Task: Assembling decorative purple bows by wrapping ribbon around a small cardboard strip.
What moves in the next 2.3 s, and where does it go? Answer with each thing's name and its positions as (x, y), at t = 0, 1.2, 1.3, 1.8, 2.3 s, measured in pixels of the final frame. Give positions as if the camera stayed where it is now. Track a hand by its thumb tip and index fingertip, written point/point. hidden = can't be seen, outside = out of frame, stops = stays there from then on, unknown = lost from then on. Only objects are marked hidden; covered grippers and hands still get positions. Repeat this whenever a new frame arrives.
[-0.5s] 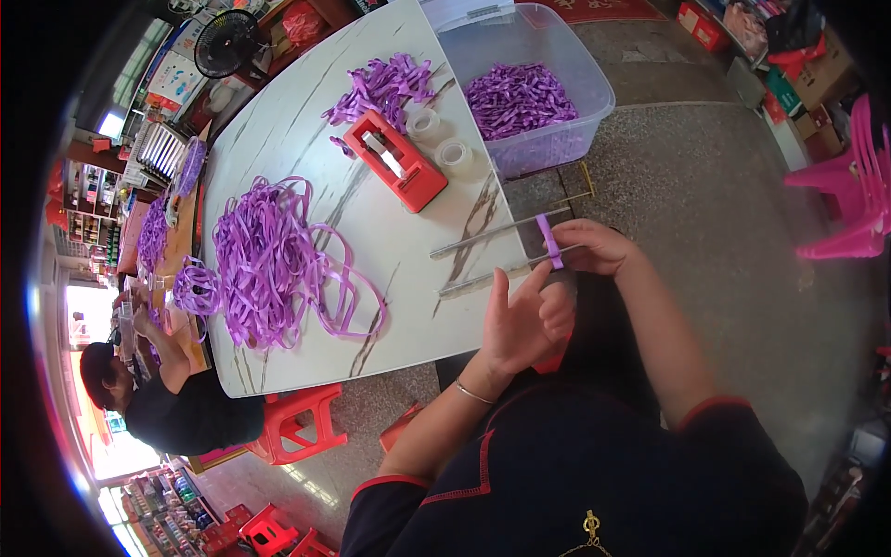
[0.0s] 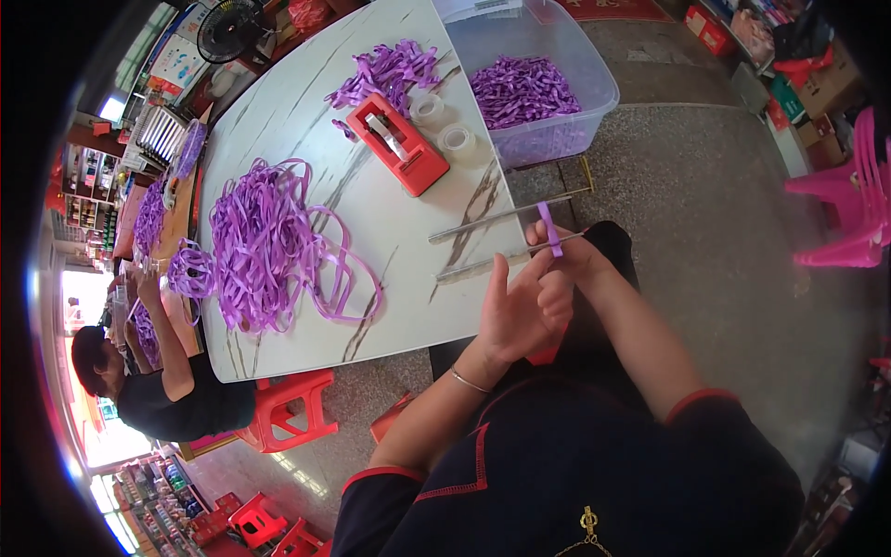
wound purple ribbon bundle: (550, 230) (558, 228) (558, 229) (554, 235) (586, 260)
left hand: (496, 248)/(560, 254) (501, 249)/(571, 247) (501, 250)/(570, 247) (542, 296)/(568, 289) (569, 277)/(580, 219)
right hand: (541, 226)/(533, 239) (541, 239)/(532, 237) (539, 236)/(530, 235) (555, 213)/(541, 223) (591, 253)/(554, 226)

